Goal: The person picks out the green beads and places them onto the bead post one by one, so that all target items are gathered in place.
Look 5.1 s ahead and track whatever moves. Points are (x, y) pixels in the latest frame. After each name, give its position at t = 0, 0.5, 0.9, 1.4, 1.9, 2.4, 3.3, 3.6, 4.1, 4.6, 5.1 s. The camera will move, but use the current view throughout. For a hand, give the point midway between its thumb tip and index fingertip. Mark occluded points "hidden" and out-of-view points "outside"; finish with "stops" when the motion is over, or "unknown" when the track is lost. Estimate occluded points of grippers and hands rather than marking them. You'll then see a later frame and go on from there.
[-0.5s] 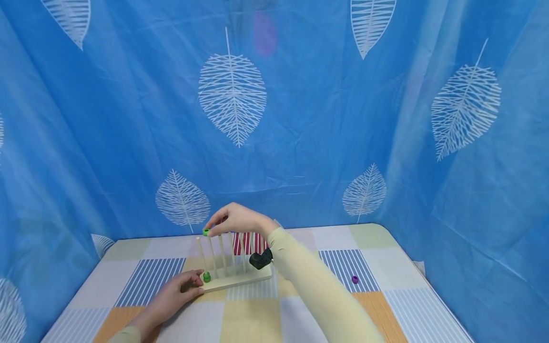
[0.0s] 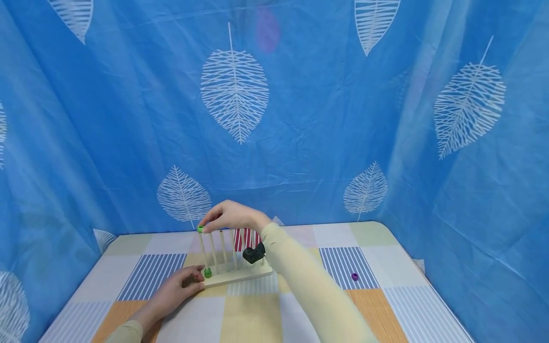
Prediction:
green bead: (201, 230) (199, 230) (198, 233) (208, 267) stops
right hand: (202, 230) (199, 231) (200, 232) (204, 228) (228, 217) (262, 214) (286, 234) (292, 244) (301, 255) (307, 257) (307, 259)

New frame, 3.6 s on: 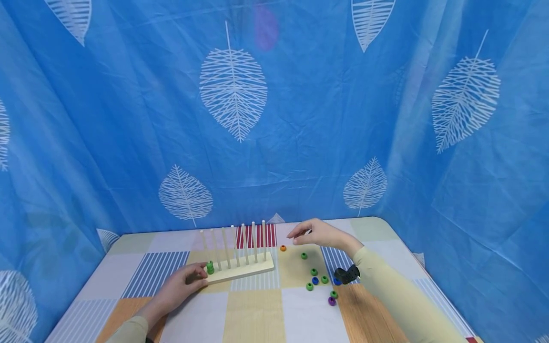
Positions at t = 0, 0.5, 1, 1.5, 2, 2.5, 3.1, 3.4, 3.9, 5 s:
right hand: (293, 240) (301, 251) (307, 253) stops

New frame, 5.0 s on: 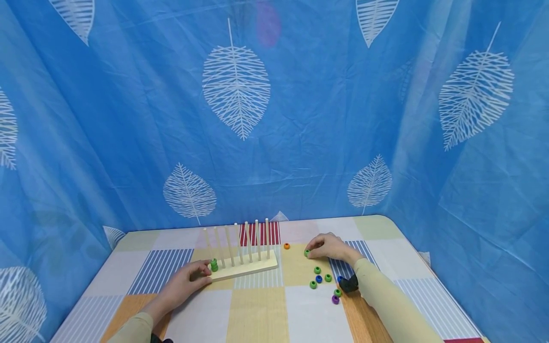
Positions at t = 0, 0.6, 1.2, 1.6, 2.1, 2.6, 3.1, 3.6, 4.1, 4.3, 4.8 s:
green bead: (307, 252) (305, 226) (291, 209) (272, 206) (251, 210) (235, 214) (217, 221) (206, 224) (204, 226) (204, 226) (205, 232)
right hand: (309, 254) (307, 228) (292, 211) (273, 208) (253, 212) (236, 216) (219, 222) (206, 225) stops

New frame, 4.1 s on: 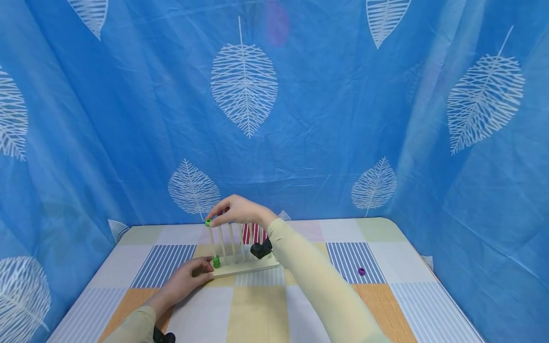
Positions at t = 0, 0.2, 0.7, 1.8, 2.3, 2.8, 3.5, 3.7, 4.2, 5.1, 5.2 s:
green bead: (208, 223) (208, 222) (209, 228) (215, 255) stops
right hand: (209, 224) (209, 224) (209, 225) (227, 214) (247, 218) (269, 225) (308, 244) (312, 250) (321, 259) (323, 268) (323, 269)

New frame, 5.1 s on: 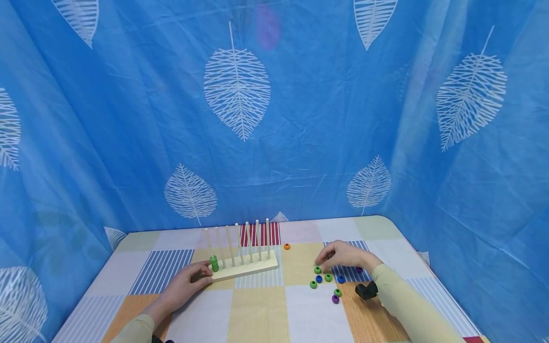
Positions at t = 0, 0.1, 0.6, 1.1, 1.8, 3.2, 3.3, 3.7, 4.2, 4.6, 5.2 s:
green bead: (317, 270) (317, 270) (317, 270) (317, 270) (317, 269) (315, 269) (315, 268) (316, 268) (317, 261) (317, 253) (312, 243)
right hand: (321, 267) (321, 268) (320, 269) (320, 269) (319, 268) (318, 270) (318, 270) (318, 269) (320, 263) (321, 254) (315, 245)

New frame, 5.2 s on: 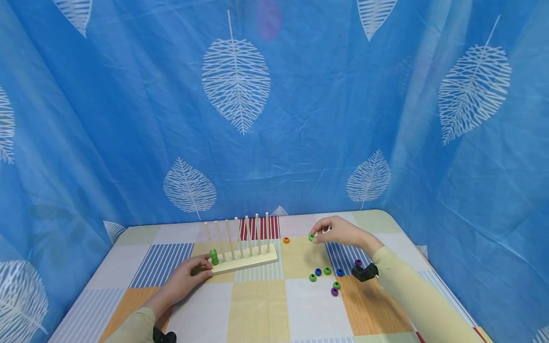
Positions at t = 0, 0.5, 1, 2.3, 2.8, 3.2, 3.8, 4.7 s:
green bead: (311, 237) (308, 231) (299, 217) (247, 212) (233, 215) (228, 215) (220, 215) (210, 215)
right hand: (314, 239) (309, 232) (300, 219) (248, 213) (235, 216) (229, 217) (221, 218) (211, 215)

